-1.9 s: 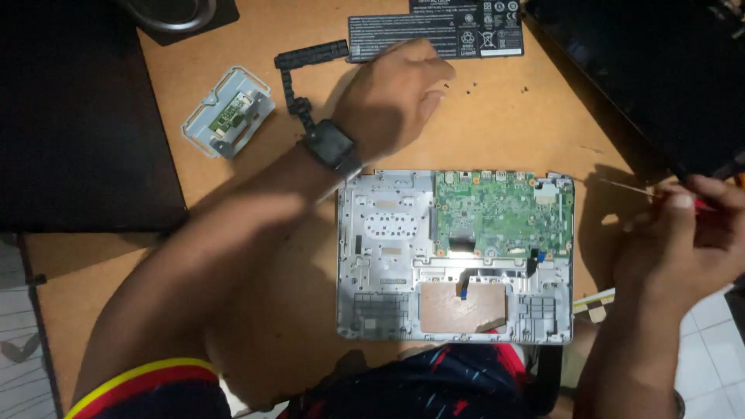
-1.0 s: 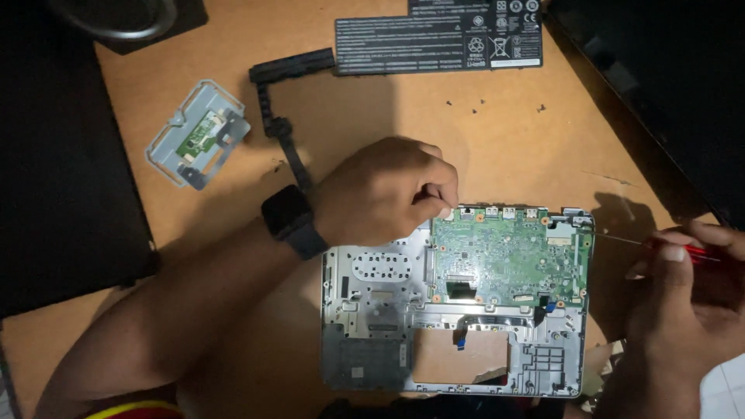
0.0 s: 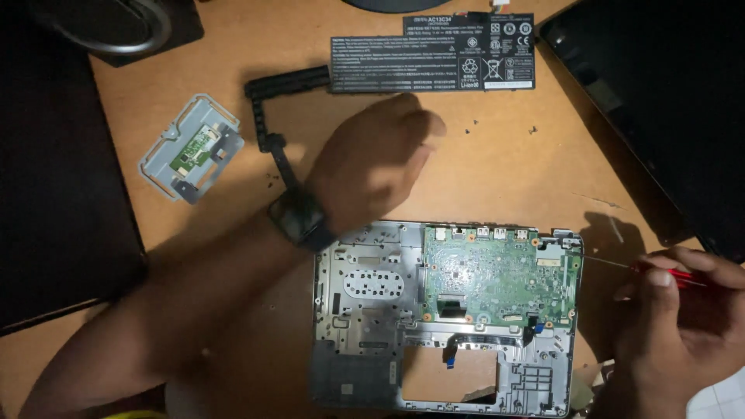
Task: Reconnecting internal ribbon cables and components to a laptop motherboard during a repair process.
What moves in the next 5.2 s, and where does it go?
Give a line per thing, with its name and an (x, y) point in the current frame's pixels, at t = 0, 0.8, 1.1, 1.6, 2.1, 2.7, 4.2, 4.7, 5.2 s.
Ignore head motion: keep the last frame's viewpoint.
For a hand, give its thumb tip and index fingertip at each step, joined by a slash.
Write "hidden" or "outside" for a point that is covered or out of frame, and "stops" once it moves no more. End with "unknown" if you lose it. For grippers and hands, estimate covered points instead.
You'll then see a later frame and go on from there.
red-handled screwdriver: (646, 270) (681, 300) (578, 308) (523, 267) (512, 308) (519, 237) (595, 155) (552, 123) (570, 146)
tiny black screw: hidden hidden hidden (374, 309) hidden hidden (521, 193) (499, 170) (510, 181)
left hand: (429, 147)/(437, 136) (451, 217)/(443, 234) (440, 307)/(463, 292) (373, 290)/(385, 308) (430, 299)/(436, 298) (471, 236)/(460, 261) (450, 220)/(487, 189) (443, 275)/(447, 257) (412, 269)/(442, 251)
right hand: (660, 263)/(687, 262) (709, 296)/(740, 286) (630, 323)/(640, 285) (558, 295)/(537, 243) (505, 318)/(542, 281) (502, 243)/(528, 200) (589, 143)/(618, 108) (535, 120)/(555, 84) (552, 147)/(578, 106)

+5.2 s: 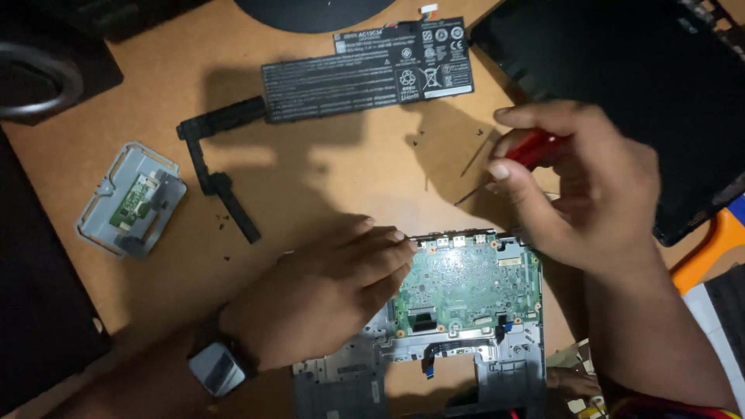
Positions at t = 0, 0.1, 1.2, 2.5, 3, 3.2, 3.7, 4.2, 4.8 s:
red-handled screwdriver: (508, 163) (508, 166) (502, 159) (495, 158) (512, 164) (525, 155) (553, 158) (619, 354) (583, 342)
tiny black screw: (455, 204) (457, 205) (457, 204) (456, 200) (468, 208) (480, 200) (490, 197) hidden hidden
left hand: (377, 294)/(404, 271) (376, 288)/(407, 270) (382, 292)/(400, 278) (430, 355)/(412, 371) (426, 369)/(438, 359) (392, 360)/(405, 370) outside outside outside
right hand: (491, 164)/(509, 123) (496, 164)/(513, 123) (497, 139)/(512, 120) (493, 136)/(505, 136) (506, 151)/(520, 134) (523, 136)/(530, 128) (552, 135)/(557, 145) (613, 342)/(639, 315) (573, 332)/(592, 310)

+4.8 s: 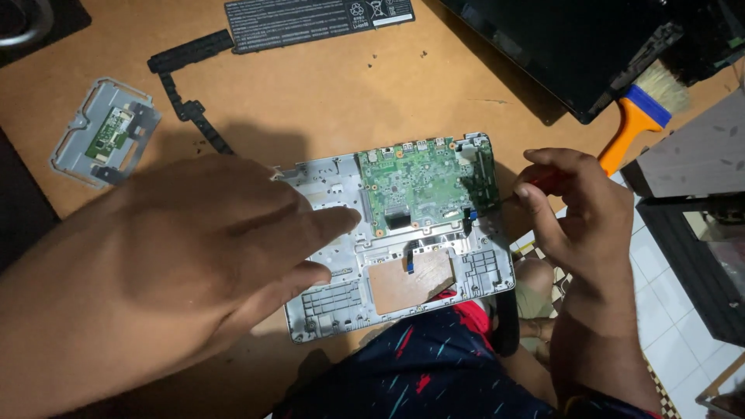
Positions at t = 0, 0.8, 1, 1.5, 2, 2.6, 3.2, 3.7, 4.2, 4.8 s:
red-handled screwdriver: (530, 191) (516, 203) (519, 201) (535, 204) (537, 212) (527, 212) (535, 213) (537, 214) (538, 215) hidden
left hand: (319, 278)/(341, 224) (492, 220)/(472, 210) (496, 201)/(476, 211) (494, 206)/(499, 211) (486, 204)/(507, 223) (480, 204)/(486, 214) (521, 222)/(504, 216) (513, 223)/(507, 211) (481, 206)/(485, 219) (464, 218)/(471, 220)
right hand: (520, 185)/(532, 160) (494, 220)/(519, 196) (493, 223)/(531, 203) (516, 218)/(554, 209) (521, 229)/(539, 199) (536, 246)/(515, 207) (514, 226)/(567, 231) (512, 225)/(556, 222) (507, 227)/(568, 230) (536, 239)/(503, 212)

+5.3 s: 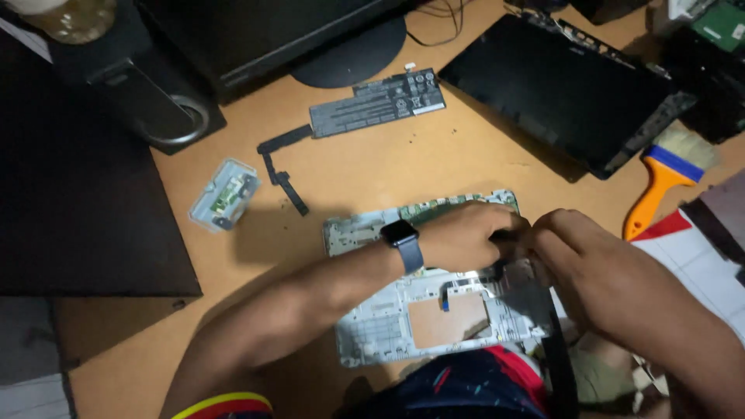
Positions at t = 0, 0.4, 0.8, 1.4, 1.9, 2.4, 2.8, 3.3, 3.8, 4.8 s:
red-handled screwdriver: hidden hidden (560, 242) (573, 241) (571, 258) (556, 259) (549, 260) (534, 263) (522, 259) (529, 258)
left hand: (508, 246)/(522, 250) (502, 212)/(520, 212) (406, 147)/(408, 139) (414, 137)/(412, 140) (421, 134)/(419, 135) (450, 223)/(441, 232) (424, 261)/(430, 265) (405, 270)/(411, 272) (328, 207)/(337, 211) (366, 169)/(375, 171)
right hand: (557, 275)/(529, 243) (540, 264)/(540, 262) (571, 252)/(559, 237) (577, 242)/(572, 235) (577, 259)/(568, 257) (568, 262)/(556, 256) (565, 262)/(554, 256) (556, 272)/(541, 265) (575, 285)/(544, 280) (550, 273)/(540, 268)

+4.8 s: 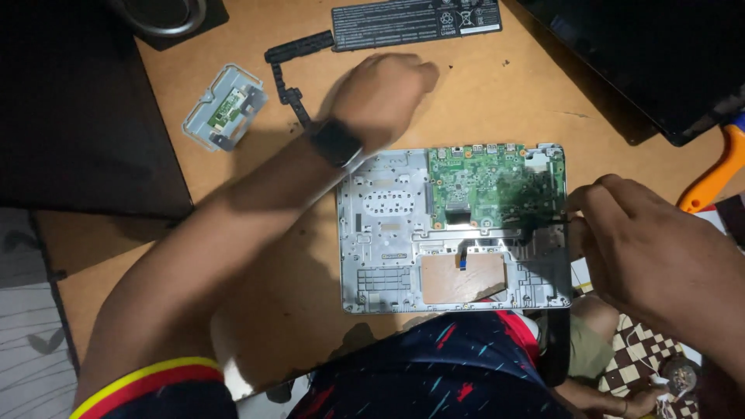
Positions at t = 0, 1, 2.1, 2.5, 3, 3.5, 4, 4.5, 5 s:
red-handled screwdriver: (573, 220) (563, 217) (570, 215) (570, 214) (568, 218) (572, 217) (594, 214) (559, 230) (515, 249)
left hand: (397, 92)/(407, 97) (418, 128)/(436, 105) (412, 197)/(422, 175) (408, 198)/(418, 175) (406, 201)/(417, 177) (409, 207)/(418, 183) (407, 206)/(418, 185) (411, 208)/(406, 198) (467, 276)/(496, 231)
right hand: (595, 240)/(584, 233) (579, 226)/(597, 212) (578, 212)/(599, 199) (591, 235)/(586, 220) (587, 239)/(582, 219) (591, 229)/(585, 221) (615, 233)/(597, 215) (546, 227)/(549, 215) (500, 275)/(506, 268)

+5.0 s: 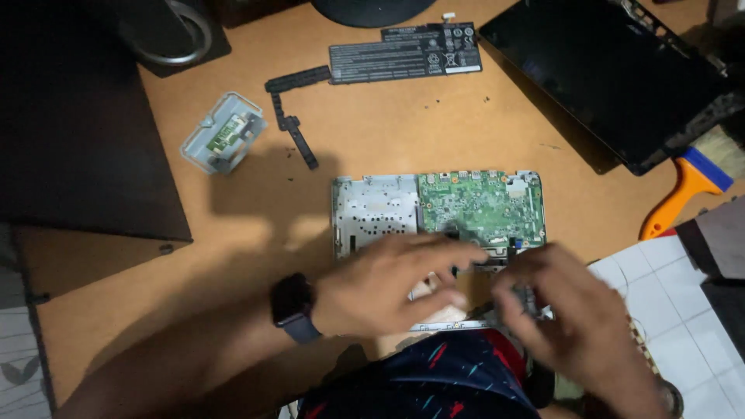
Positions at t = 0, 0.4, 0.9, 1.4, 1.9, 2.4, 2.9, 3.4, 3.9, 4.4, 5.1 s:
red-handled screwdriver: (503, 270) (484, 280) (550, 304) (537, 300) (538, 304) (513, 286) (447, 171) (445, 175) (446, 176) (445, 178) (443, 185)
left hand: (461, 295)/(485, 253) (472, 286)/(468, 295) (470, 288)/(459, 291) (466, 301)/(472, 301) (468, 301)/(471, 299) (468, 293)/(461, 286) (402, 197)/(429, 197) (400, 203)/(432, 203) (402, 201)/(432, 202) (402, 200)/(428, 203) (428, 196)/(413, 210)
right hand: (490, 294)/(496, 287) (479, 293)/(477, 281) (554, 315)/(557, 285) (542, 302)/(564, 291) (542, 303)/(565, 300) (500, 299)/(520, 273) (436, 189)/(441, 166) (435, 190)/(441, 168) (435, 191)/(441, 167) (434, 193)/(442, 171) (425, 208)/(443, 181)

